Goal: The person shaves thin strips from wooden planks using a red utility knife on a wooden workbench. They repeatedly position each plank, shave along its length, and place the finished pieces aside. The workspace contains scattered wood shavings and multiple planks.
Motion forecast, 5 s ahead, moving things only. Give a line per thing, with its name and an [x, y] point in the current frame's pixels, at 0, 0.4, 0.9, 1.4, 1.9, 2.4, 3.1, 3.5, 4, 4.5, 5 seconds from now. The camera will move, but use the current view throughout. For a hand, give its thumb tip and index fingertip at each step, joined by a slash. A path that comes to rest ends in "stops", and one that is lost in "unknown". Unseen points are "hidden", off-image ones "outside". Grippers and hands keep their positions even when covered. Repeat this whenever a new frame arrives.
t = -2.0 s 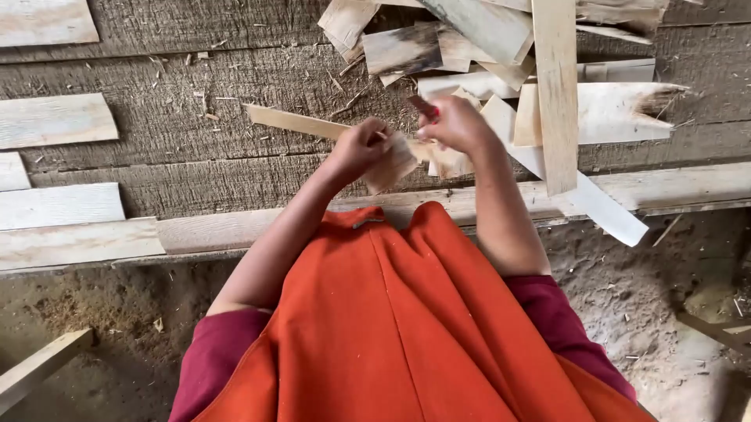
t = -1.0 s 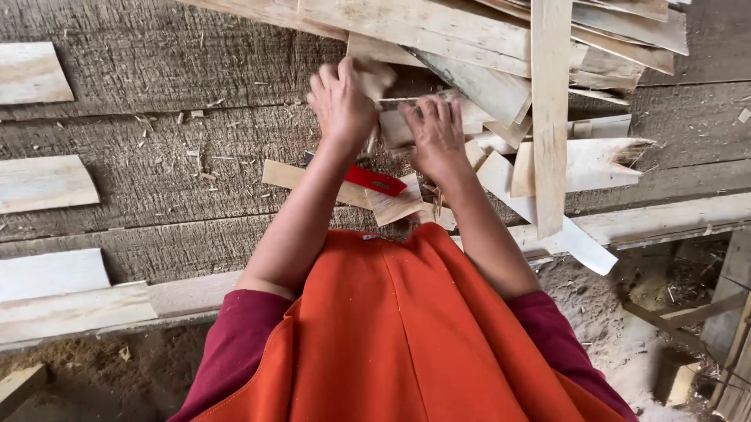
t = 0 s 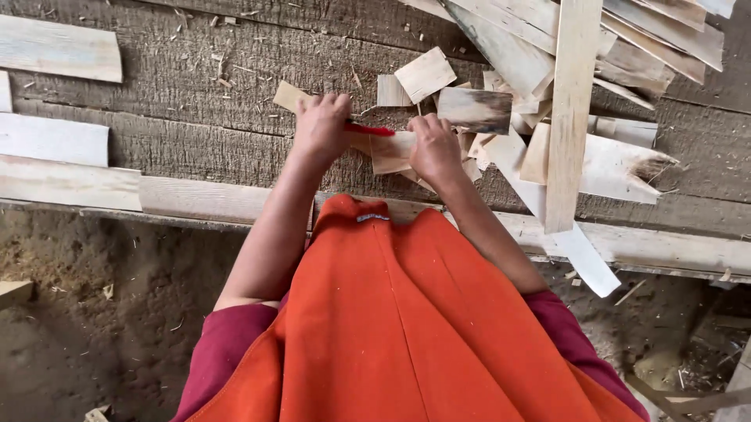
red utility knife: [358, 128] [323, 106] [307, 117] [334, 76] [297, 75] stops
narrow tan wood strip: [358, 140] [349, 138] [372, 145] [383, 122] [400, 96] [398, 96] [385, 68] [377, 50] [571, 174] [524, 180] [524, 180]
long white veneer strip: [561, 230] [561, 230] [561, 230] [561, 230] [561, 230] [551, 230] [385, 113] [333, 107] [388, 105] [376, 107] [297, 113]
dark-stained veneer offcut: [475, 110] [475, 110] [475, 110] [475, 110] [475, 110] [476, 107] [449, 65] [455, 53] [477, 117] [501, 112] [501, 130]
small brownish square offcut: [392, 152] [372, 159] [368, 193] [372, 185] stops
small grey square offcut: [393, 90] [393, 90] [393, 90] [393, 90] [393, 90] [393, 90] [393, 90] [393, 90] [393, 90] [468, 83] [479, 84]
long broad tan plank: [571, 111] [571, 111] [571, 111] [571, 111] [571, 111] [571, 111] [571, 111] [571, 111] [594, 128] [600, 116] [600, 116]
wide white veneer with broken end: [604, 165] [604, 165] [604, 165] [604, 165] [604, 165] [617, 170] [649, 178] stops
short greyish-white veneer strip: [620, 131] [620, 131] [620, 131] [620, 131] [620, 131] [620, 131] [620, 131] [620, 131] [675, 132] [684, 135] [684, 135]
left hand: [351, 135]/[344, 116] [303, 117]/[303, 98] [370, 168]/[373, 159] [321, 115]/[330, 93] [368, 114]/[371, 99] [488, 196]/[488, 179] [365, 70]/[349, 68] [304, 74]/[315, 83] [379, 73]/[381, 79] [358, 70]/[353, 66] [262, 85]/[269, 77]
right hand: [418, 148]/[412, 134] [372, 141]/[372, 145] [394, 165]/[398, 143] [426, 148]/[426, 143] [464, 134]/[463, 124] [498, 165]/[530, 133] [460, 141]/[458, 132] [376, 104]/[376, 70] [520, 136]/[521, 106] [442, 135]/[456, 106] [385, 113]/[375, 102]

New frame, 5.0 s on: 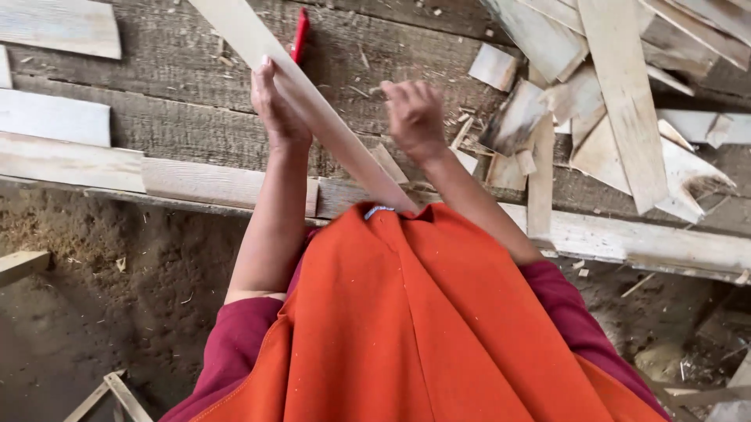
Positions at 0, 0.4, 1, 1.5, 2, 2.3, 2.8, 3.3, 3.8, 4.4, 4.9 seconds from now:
red utility knife: [299, 40] [307, 69] [395, 159] [552, 157] [671, 205] [527, 156] [480, 143] [508, 145] [543, 164] [548, 100] [490, 90]
narrow tan wood strip: [541, 170] [541, 170] [541, 170] [541, 170] [541, 170] [480, 107] [376, 80] [392, 96] [436, 115] [431, 92] [421, 88]
long white veneer strip: [303, 96] [242, 99] [285, 87] [468, 143] [493, 167] [493, 167] [510, 146] [614, 158] [604, 154] [651, 181] [704, 198]
dark-stained veneer offcut: [516, 118] [516, 118] [516, 118] [516, 118] [516, 118] [516, 118] [487, 114] [455, 108] [468, 126] [492, 80] [508, 69]
long broad tan plank: [622, 94] [622, 94] [622, 94] [622, 94] [622, 94] [622, 94] [622, 94] [622, 94] [622, 94] [639, 83] [707, 69]
left hand: [267, 66]/[274, 56] [210, 76]/[224, 64] [235, 41]/[255, 39] [432, 108]/[430, 114] [498, 169]/[497, 159] [475, 109]/[484, 111] [365, 73]/[370, 74] [384, 79]/[391, 79] [435, 106]/[441, 112] [426, 85]/[431, 84] [411, 79]/[407, 69]
right hand: [395, 98]/[384, 85] [313, 79]/[295, 71] [395, 176]/[393, 160] [539, 174]/[554, 160] [657, 231]/[663, 220] [497, 172]/[510, 159] [480, 155]/[486, 148] [504, 164]/[511, 157] [544, 186]/[551, 166] [540, 115]/[555, 104] [487, 105]/[490, 91]

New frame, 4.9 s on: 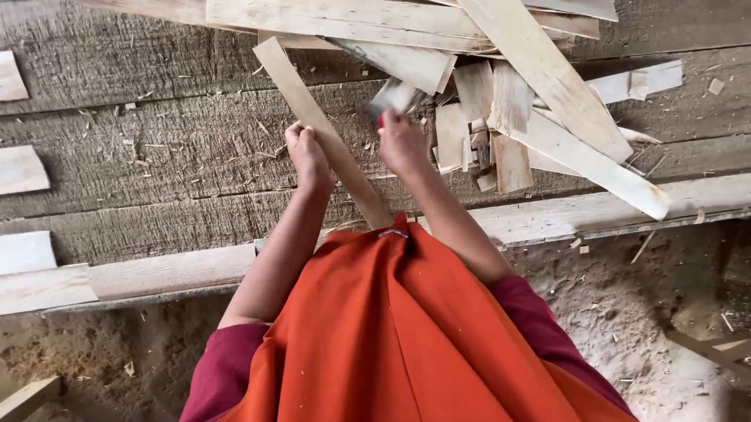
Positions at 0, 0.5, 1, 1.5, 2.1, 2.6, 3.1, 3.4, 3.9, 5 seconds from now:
red utility knife: [380, 120] [495, 119] [487, 99] [456, 69] [476, 99] [422, 145] [402, 156] [401, 146] [474, 100] [358, 165]
narrow tan wood strip: [323, 135] [300, 102] [479, 100] [477, 117] [477, 117] [477, 117] [477, 117] [477, 117] [477, 117] [284, 135]
wide veneer piece with grey-green edge: [399, 62] [399, 62] [399, 62] [399, 62] [362, 94] [323, 151] [315, 147] [331, 156] [344, 114] [274, 167]
dark-stained veneer offcut: [397, 96] [520, 58] stops
left hand: [310, 130]/[306, 123] [283, 108]/[276, 104] [378, 115]/[372, 107] [373, 64]/[371, 63] [354, 99]/[360, 100] [302, 151]/[300, 147] [304, 150]/[283, 139] [326, 158]/[320, 109] [327, 131]/[327, 123] [307, 173]/[275, 154]
right hand: [386, 132]/[386, 119] [495, 129]/[497, 121] [499, 119]/[493, 97] [436, 64]/[452, 63] [452, 99]/[462, 83] [408, 160]/[407, 143] [391, 173]/[391, 164] [401, 167]/[399, 161] [475, 114]/[479, 102] [362, 184]/[359, 151]

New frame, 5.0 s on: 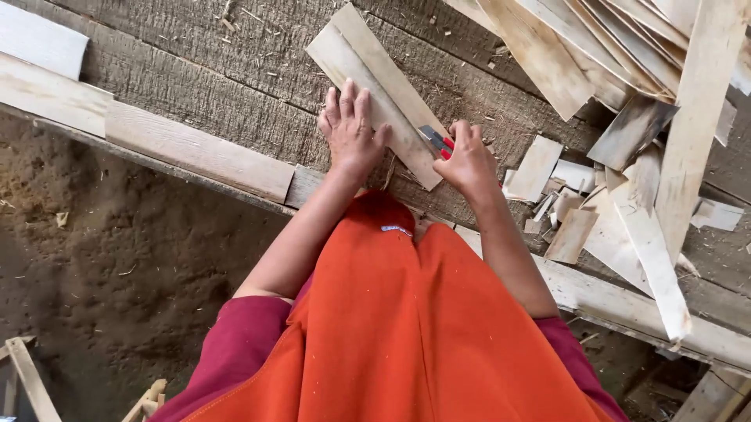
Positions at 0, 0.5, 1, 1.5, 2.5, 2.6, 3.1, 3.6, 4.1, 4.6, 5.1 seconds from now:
red utility knife: [445, 147] [425, 147] [428, 149] [454, 149] [476, 158] [476, 158] [446, 157] [445, 164] [451, 165] [444, 168] [432, 171]
narrow tan wood strip: [391, 77] [368, 77] [371, 75] [384, 91] [393, 107] [392, 106] [377, 88] [379, 88] [380, 97] [385, 83] [379, 95]
left hand: [388, 127]/[366, 90] [380, 102]/[355, 66] [385, 101]/[359, 64] [400, 113]/[359, 62] [404, 124]/[355, 63] [404, 122]/[356, 64] [407, 123]/[355, 63] [399, 114]/[362, 64] [403, 114]/[361, 63] [391, 106]/[358, 62] [385, 101]/[360, 61]
right hand: [439, 167]/[453, 134] [418, 159]/[432, 136] [422, 158]/[433, 135] [440, 161]/[454, 142] [458, 170]/[473, 167] [458, 168]/[473, 165] [430, 163]/[449, 144] [433, 170]/[449, 156] [445, 172]/[454, 159] [431, 172]/[445, 148] [424, 176]/[440, 138]

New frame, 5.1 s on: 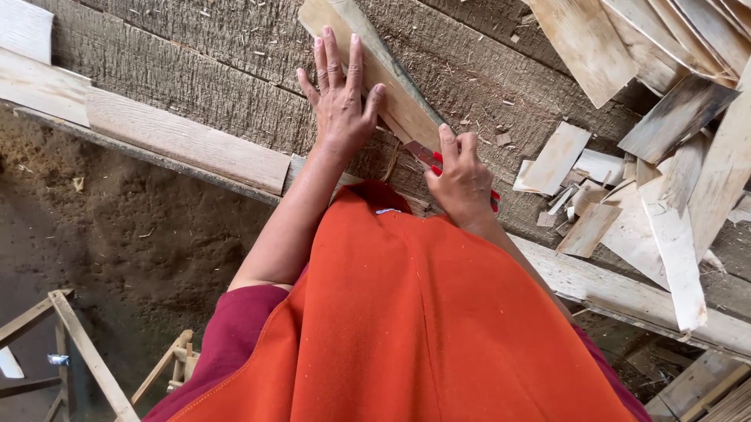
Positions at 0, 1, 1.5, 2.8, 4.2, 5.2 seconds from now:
red utility knife: [437, 163] [449, 151] [449, 152] [489, 161] [487, 162] outside
narrow tan wood strip: [378, 76] [381, 56] [382, 57] [406, 91] [395, 82] [385, 77]
wide veneer piece with grey-green edge: [373, 94] [371, 83] [372, 83] [389, 107] [379, 95] [374, 92]
left hand: [385, 82]/[355, 37] [396, 80]/[362, 29] [397, 82]/[363, 31] [411, 96]/[357, 28] [412, 98]/[356, 28] [404, 99]/[353, 25]
right hand: [428, 167]/[447, 126] [440, 151]/[455, 112] [440, 154]/[455, 115] [470, 164]/[485, 162] [475, 164]/[487, 149] [352, 3]/outside

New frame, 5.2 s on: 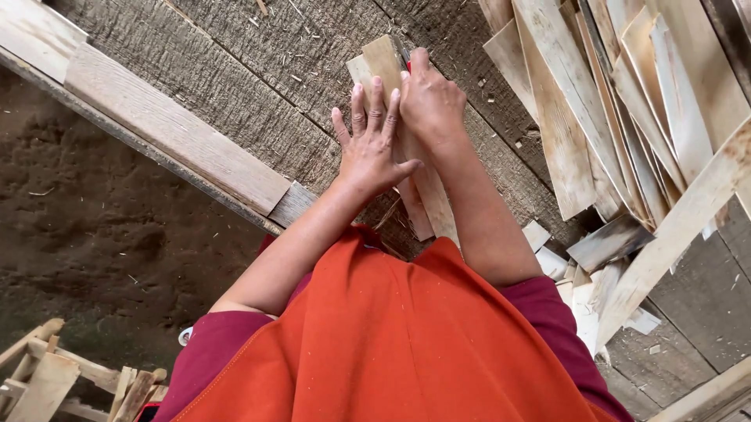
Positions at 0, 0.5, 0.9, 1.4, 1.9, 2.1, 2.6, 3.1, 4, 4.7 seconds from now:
red utility knife: [407, 64] [402, 64] [412, 99] [431, 153] [447, 173] [435, 165] [450, 206] [460, 225] [455, 240] [452, 192]
narrow tan wood strip: [411, 143] [412, 145] [406, 140] [409, 140] [414, 157] [412, 152] [416, 152] [417, 159] stops
wide veneer piece with grey-green edge: [395, 152] [394, 148] [393, 150] [396, 158] [398, 171] [399, 169] [398, 171] [400, 170] [405, 165] [400, 170]
left hand: [420, 167]/[397, 90] [420, 165]/[397, 90] [423, 163]/[396, 89] [421, 168]/[395, 90] [427, 184]/[398, 107] stops
right hand: [404, 73]/[414, 72] [401, 79]/[407, 75] [414, 111]/[418, 110] [432, 166]/[438, 168] [445, 183]/[453, 178] [436, 179]/[443, 181] [449, 220]/[456, 216] [477, 253]/[465, 245] [440, 238]/[463, 235] [447, 197]/[455, 195]

